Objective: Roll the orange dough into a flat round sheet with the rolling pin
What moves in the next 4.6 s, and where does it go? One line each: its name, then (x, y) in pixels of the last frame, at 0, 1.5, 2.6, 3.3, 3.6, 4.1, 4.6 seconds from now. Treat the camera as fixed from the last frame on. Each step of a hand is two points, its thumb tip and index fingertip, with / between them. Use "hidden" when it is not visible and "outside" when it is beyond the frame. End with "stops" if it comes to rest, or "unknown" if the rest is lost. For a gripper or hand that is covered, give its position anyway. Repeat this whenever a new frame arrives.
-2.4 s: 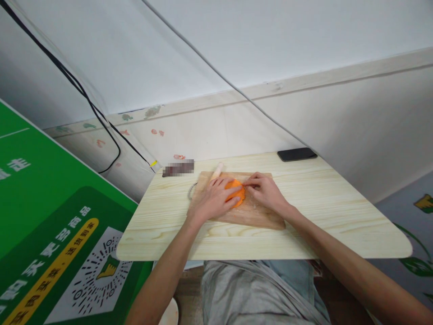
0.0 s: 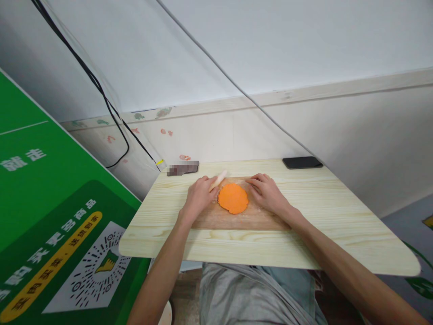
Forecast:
wooden rolling pin: (217, 182) (231, 185) (231, 196) (233, 208) (233, 203) (233, 185) (233, 189)
left hand: (217, 187)/(217, 179) (217, 173)/(218, 165) (221, 190)/(219, 179) (219, 213)/(221, 194) (220, 200)/(220, 185) (221, 173)/(219, 166) (221, 178)/(218, 169)
right hand: (250, 185)/(244, 182) (241, 174)/(239, 170) (242, 191)/(243, 178) (246, 221)/(245, 194) (244, 208)/(245, 187) (241, 173)/(242, 166) (244, 180)/(245, 172)

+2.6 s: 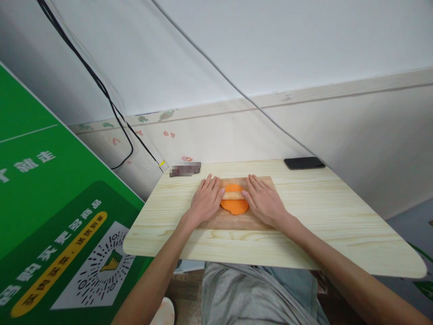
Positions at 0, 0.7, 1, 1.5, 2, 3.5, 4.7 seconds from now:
wooden rolling pin: (233, 196) (234, 208) (235, 203) (234, 186) (234, 189) (236, 189) (238, 206)
left hand: (222, 190)/(221, 179) (221, 213)/(222, 194) (222, 200)/(222, 185) (223, 174)/(220, 167) (222, 179)/(220, 170) (226, 180)/(223, 175) (225, 215)/(227, 196)
right hand: (244, 191)/(245, 179) (248, 220)/(246, 194) (245, 208)/(246, 187) (242, 173)/(243, 166) (245, 180)/(246, 172) (246, 180)/(244, 172) (255, 216)/(252, 190)

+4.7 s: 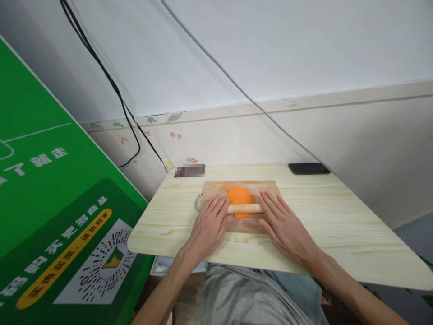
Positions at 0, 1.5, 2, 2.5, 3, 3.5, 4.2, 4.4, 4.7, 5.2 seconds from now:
wooden rolling pin: (242, 209) (243, 192) stops
left hand: (229, 217)/(232, 198) (233, 181)/(232, 173) (233, 183)/(235, 184) stops
right hand: (259, 220)/(257, 194) (255, 184)/(252, 177) (243, 203)/(239, 183) (240, 216)/(229, 197) (238, 216)/(230, 213) (238, 213)/(231, 215) (241, 215)/(231, 213) (241, 214)/(232, 214) (236, 214)/(232, 213) (234, 211)/(235, 216)

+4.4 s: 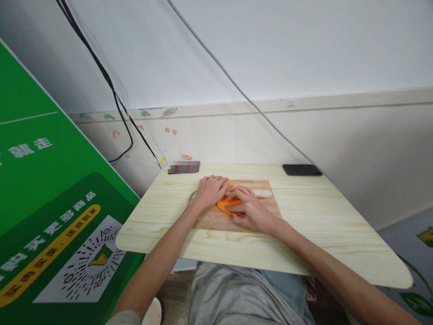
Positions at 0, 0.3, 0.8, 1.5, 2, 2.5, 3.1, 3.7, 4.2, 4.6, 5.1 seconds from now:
left hand: (227, 183)/(228, 184) (227, 183)/(229, 183) (227, 183)/(228, 185) (227, 182)/(229, 184) (228, 183)/(228, 185) (228, 183)/(227, 187) (227, 183)/(227, 186) (228, 183)/(228, 185) (225, 183)/(229, 183) (221, 183)/(227, 181) (217, 183)/(225, 180)
right hand: (234, 213)/(225, 212) (229, 213)/(225, 212) (228, 210)/(227, 215) (239, 213)/(228, 211) (237, 214)/(232, 216) (237, 213)/(233, 217) (231, 212)/(232, 215) (245, 214)/(236, 214) (242, 196)/(237, 194) (252, 180)/(248, 178) (254, 183)/(245, 181)

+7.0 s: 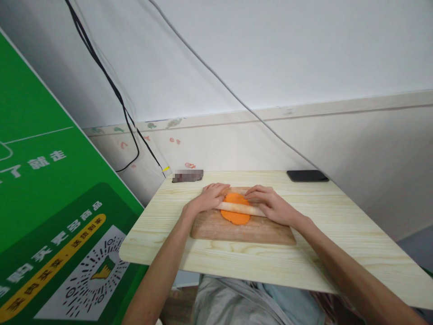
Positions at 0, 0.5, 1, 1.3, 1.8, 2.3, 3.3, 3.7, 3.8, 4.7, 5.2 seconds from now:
wooden rolling pin: (239, 209) (240, 207) (240, 204) (240, 209) (240, 215) (238, 204) (240, 221) (236, 210) (236, 207) (235, 212) (234, 204)
left hand: (222, 197)/(230, 189) (220, 192)/(226, 184) (215, 191)/(221, 183) (220, 193)/(225, 188) (221, 201)/(225, 199) (218, 189)/(218, 191) (224, 217)/(225, 219) (222, 200)/(219, 209) (221, 197)/(218, 207) (225, 211)/(221, 211) (227, 206)/(226, 197)
right hand: (260, 204)/(244, 202) (257, 193)/(249, 194) (258, 185)/(251, 185) (256, 196)/(246, 193) (254, 202)/(248, 195) (250, 187)/(250, 188) (248, 226)/(250, 216) (246, 205)/(252, 207) (246, 199)/(249, 202) (243, 214)/(246, 205) (241, 196)/(238, 188)

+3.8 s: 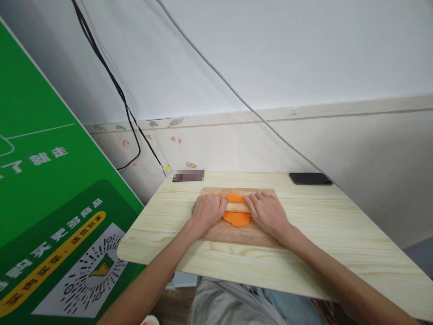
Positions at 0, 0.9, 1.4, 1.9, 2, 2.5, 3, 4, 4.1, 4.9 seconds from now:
wooden rolling pin: (237, 208) (235, 212) (234, 204) (235, 199) (235, 201) (237, 205) (236, 202) (235, 190) (236, 190) (236, 195)
left hand: (222, 196)/(218, 206) (226, 211)/(222, 211) (228, 206)/(227, 197) (229, 204)/(228, 196) (229, 204)/(228, 197) (230, 209)/(226, 198) (229, 208)/(225, 196) (225, 184)/(225, 185) (225, 184)/(225, 185) (227, 191)/(228, 191)
right hand: (247, 200)/(250, 202) (244, 215)/(247, 206) (242, 197)/(239, 188) (240, 188)/(240, 180) (241, 191)/(241, 181) (248, 214)/(246, 193) (247, 202)/(244, 186) (244, 182)/(240, 180) (244, 182)/(240, 180) (245, 189)/(243, 184)

